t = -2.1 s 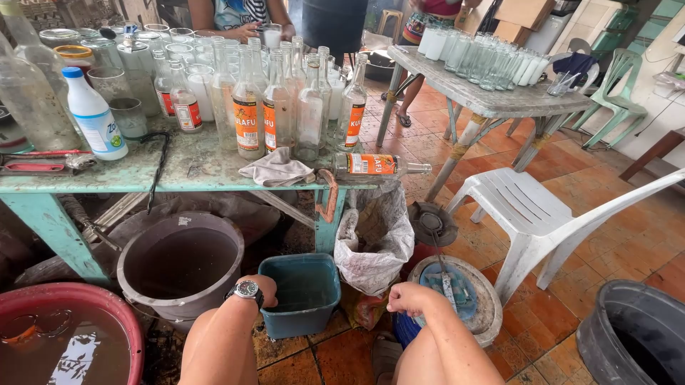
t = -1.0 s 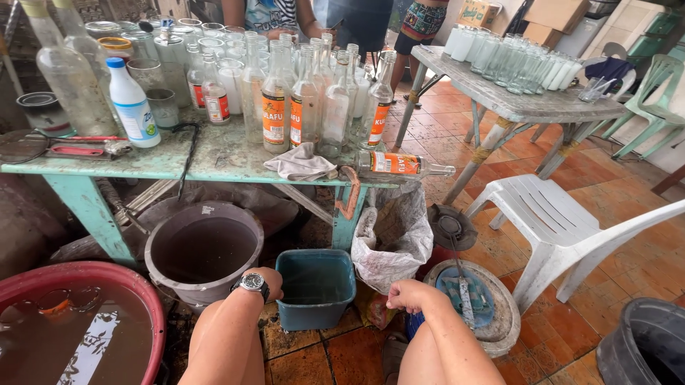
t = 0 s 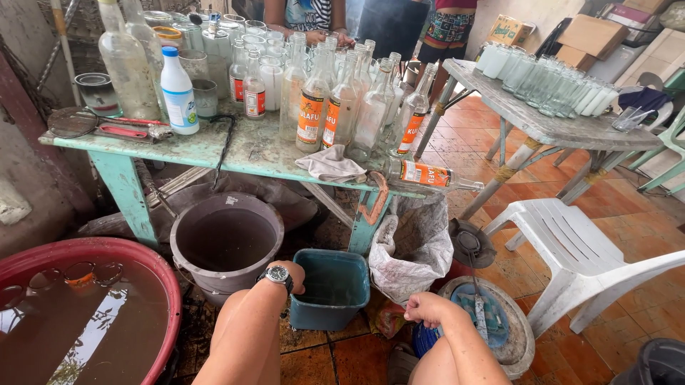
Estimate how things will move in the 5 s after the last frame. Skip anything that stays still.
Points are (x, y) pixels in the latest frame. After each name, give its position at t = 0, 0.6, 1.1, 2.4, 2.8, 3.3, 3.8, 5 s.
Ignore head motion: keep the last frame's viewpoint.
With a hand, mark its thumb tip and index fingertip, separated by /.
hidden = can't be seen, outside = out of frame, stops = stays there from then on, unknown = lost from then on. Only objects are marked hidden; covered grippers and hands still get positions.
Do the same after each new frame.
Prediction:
left hand: (303, 288)/(289, 292) (307, 292)/(292, 294) (302, 296)/(290, 297) (291, 296)/(274, 300) (284, 293)/(275, 299) (292, 292)/(278, 299) (298, 291)/(286, 298) (284, 293)/(268, 300)
right hand: (405, 317)/(410, 315) (414, 320)/(418, 318) (411, 324)/(416, 323) (388, 318)/(394, 319) (385, 318)/(391, 317) (395, 321)/(400, 321) (409, 327)/(414, 326) (384, 317)/(389, 315)

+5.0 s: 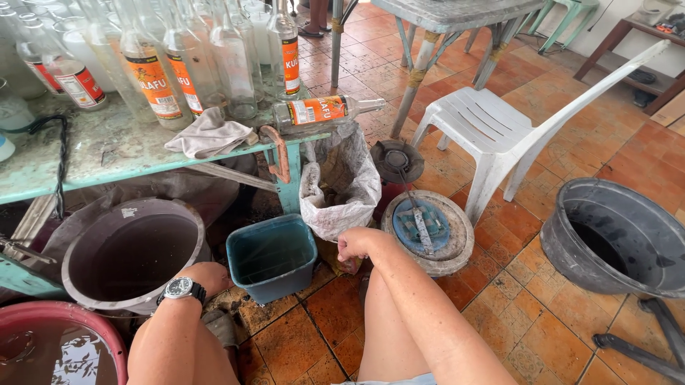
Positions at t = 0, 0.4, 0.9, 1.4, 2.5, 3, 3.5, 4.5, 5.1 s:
left hand: (232, 279)/(218, 292) (235, 274)/(223, 289) (244, 268)/(233, 284) (250, 270)/(238, 283) (235, 276)/(222, 290) (240, 272)/(226, 288) (246, 271)/(233, 285) (244, 272)/(231, 286) (236, 275)/(223, 291)
right hand: (340, 259)/(344, 255) (345, 260)/(350, 256) (360, 259)/(363, 254) (366, 258)/(370, 254) (346, 259)/(349, 255) (354, 259)/(357, 255) (365, 258)/(367, 254) (357, 257)/(359, 252) (347, 259)/(350, 255)

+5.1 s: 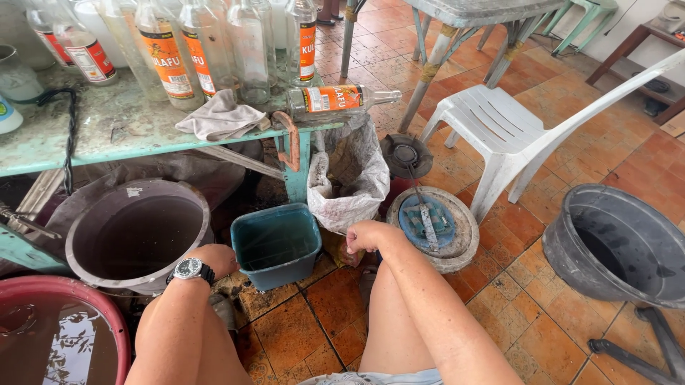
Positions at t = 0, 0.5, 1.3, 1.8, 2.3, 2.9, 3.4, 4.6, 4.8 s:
left hand: (238, 261)/(224, 276) (242, 258)/(228, 273) (251, 257)/(239, 270) (250, 259)/(238, 272) (240, 261)/(226, 275) (236, 261)/(223, 275) (247, 258)/(233, 272) (243, 260)/(229, 273) (239, 262)/(223, 276)
right hand: (349, 252)/(352, 247) (356, 252)/(358, 248) (369, 251)/(372, 247) (368, 252)/(370, 246) (353, 251)/(355, 246) (351, 252)/(352, 247) (364, 251)/(366, 248) (356, 251)/(358, 247) (351, 251)/(353, 247)

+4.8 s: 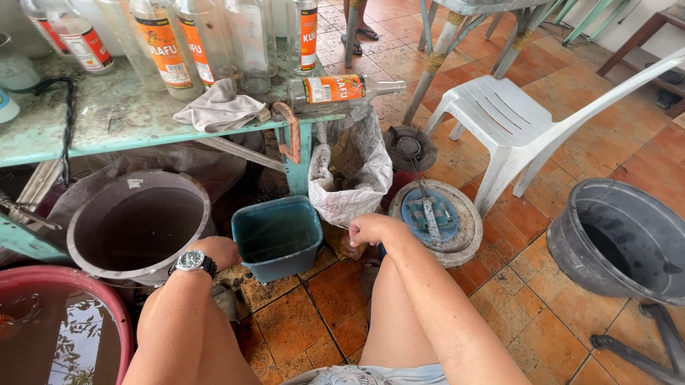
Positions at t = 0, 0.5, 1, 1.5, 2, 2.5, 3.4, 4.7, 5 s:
left hand: (240, 254)/(224, 268) (239, 252)/(225, 266) (247, 248)/(235, 263) (257, 246)/(247, 258) (244, 248)/(238, 251) (235, 247)/(228, 246) (260, 238)/(253, 233) (238, 249)/(227, 248) (241, 248)/(230, 246)
right hand: (352, 244)/(354, 240) (354, 245)/(356, 240) (365, 244)/(368, 240) (372, 237)/(378, 235) (353, 222)/(355, 217) (348, 194)/(350, 189) (388, 192)/(392, 190) (351, 192)/(355, 188) (356, 192)/(359, 189)

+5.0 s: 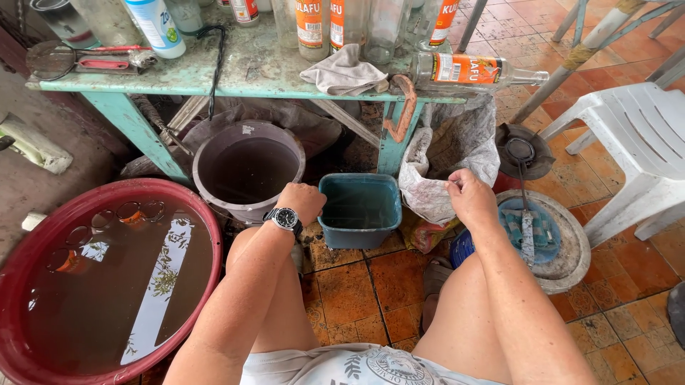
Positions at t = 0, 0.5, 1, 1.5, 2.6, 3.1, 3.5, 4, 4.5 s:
left hand: (319, 212)/(310, 208) (337, 211)/(330, 207) (343, 211)/(335, 207) (333, 211)/(325, 208) (330, 212)/(325, 206) (334, 212)/(327, 208) (335, 209)/(330, 200) (341, 208)/(337, 202) (368, 182)/(364, 171)
right hand: (446, 187)/(449, 184) (479, 195)/(484, 194) (488, 200)/(492, 198) (460, 191)/(464, 189) (463, 193)/(467, 189) (476, 197)/(480, 195) (462, 189)/(465, 187) (551, 215)/(558, 212) (519, 247)/(533, 241)

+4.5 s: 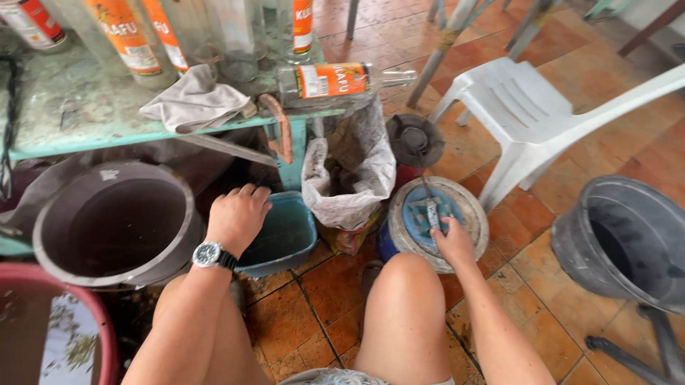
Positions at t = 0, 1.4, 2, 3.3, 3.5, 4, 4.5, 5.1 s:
metal rod with wrapped handle: (428, 195) (428, 187) (434, 186) (422, 153) (399, 149) (379, 154) (376, 157) (373, 157)
left hand: (269, 207)/(262, 196) (261, 205)/(259, 189) (257, 213)/(255, 197) (310, 101)/(305, 70) (309, 104)/(303, 69) (307, 108)/(300, 76) (305, 114)/(304, 74) (309, 112)/(304, 80)
right hand: (431, 232)/(442, 222) (429, 226)/(444, 218) (437, 212)/(449, 208) (391, 204)/(400, 205) (377, 207)/(366, 225) (368, 214)/(369, 213) (364, 213)/(366, 213) (362, 214)/(367, 213)

